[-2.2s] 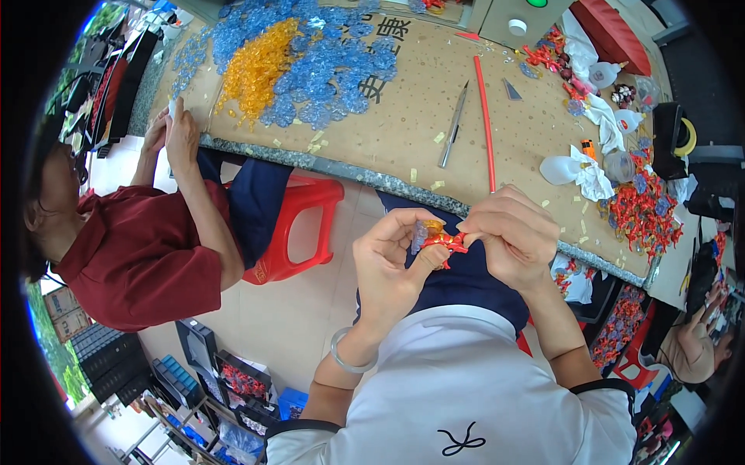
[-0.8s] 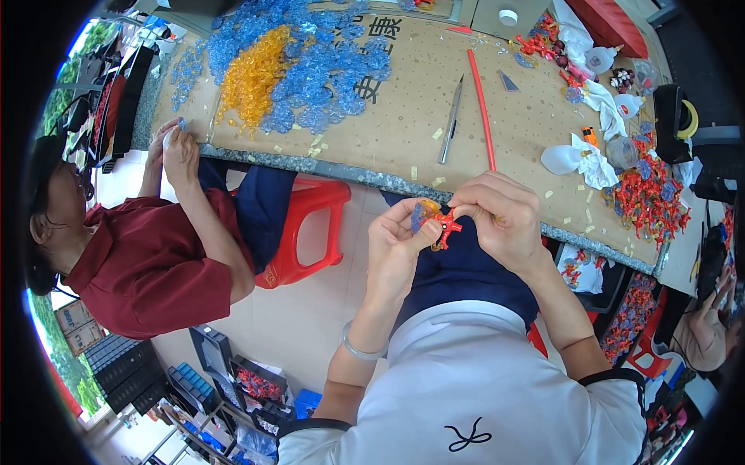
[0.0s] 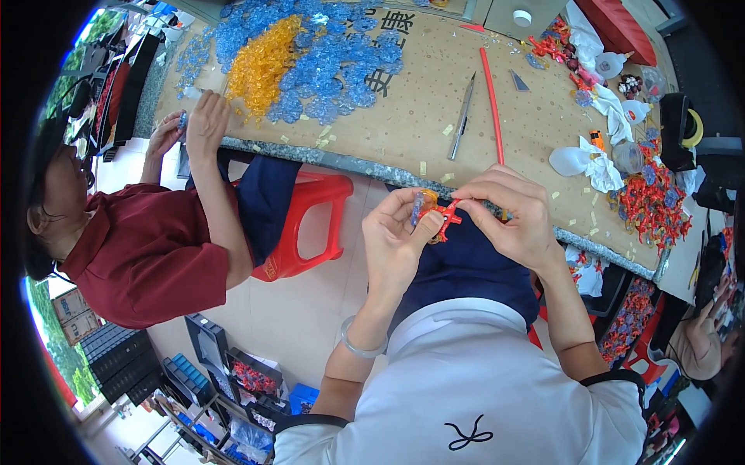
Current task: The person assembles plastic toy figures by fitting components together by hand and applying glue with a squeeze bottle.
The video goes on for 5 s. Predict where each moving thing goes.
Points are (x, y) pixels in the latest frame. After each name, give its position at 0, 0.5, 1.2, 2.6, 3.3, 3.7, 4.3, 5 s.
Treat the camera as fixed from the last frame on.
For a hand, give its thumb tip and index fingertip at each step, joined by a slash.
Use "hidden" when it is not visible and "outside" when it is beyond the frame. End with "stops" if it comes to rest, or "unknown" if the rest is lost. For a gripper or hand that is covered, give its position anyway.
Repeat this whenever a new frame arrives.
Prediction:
red toy figure with amber and blue base: (438, 214) (438, 214) (438, 212) (426, 202) (428, 209) (438, 210) (423, 201) (434, 217)
left hand: (442, 213)/(432, 195) (441, 211)/(433, 194) (437, 207)/(436, 191) (422, 209)/(419, 164) (421, 206)/(424, 177) (431, 217)/(437, 183) (437, 211)/(430, 197) (440, 227)/(440, 216)
right hand: (469, 204)/(465, 195) (472, 208)/(467, 201) (465, 201)/(461, 190) (452, 218)/(453, 200) (457, 212)/(454, 194) (462, 205)/(457, 186) (459, 223)/(466, 201) (466, 221)/(470, 214)

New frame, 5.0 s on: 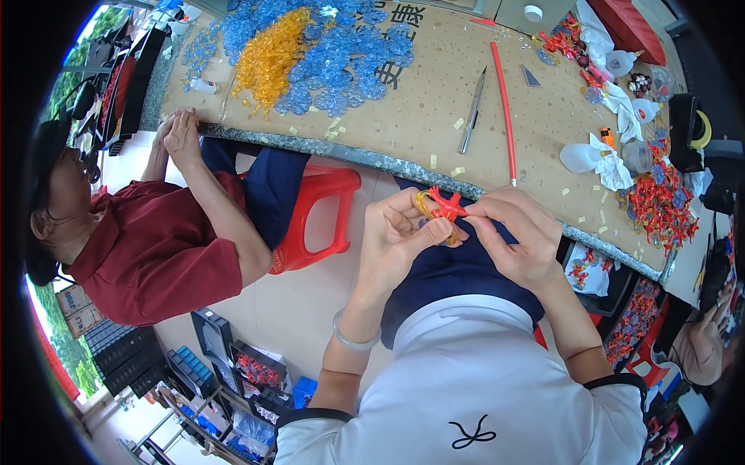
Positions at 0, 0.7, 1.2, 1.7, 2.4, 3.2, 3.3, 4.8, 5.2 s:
red toy figure with amber and blue base: (445, 210) (443, 201) (445, 190) (446, 192) (447, 195) (454, 228) (453, 224) (460, 215) (460, 214)
left hand: (451, 220)/(451, 210) (459, 217)/(448, 201) (441, 204)/(444, 187) (437, 205)/(444, 189) (429, 200)/(455, 190) (441, 209)/(471, 213) (443, 210)/(471, 213) (456, 225)/(453, 225) (457, 225)/(449, 223)
right hand: (476, 215)/(481, 208) (477, 211)/(480, 193) (462, 211)/(464, 203) (461, 208)/(464, 207) (478, 191)/(473, 183) (462, 236)/(452, 215) (460, 235)/(453, 217) (468, 201)/(459, 209) (469, 200)/(459, 207)

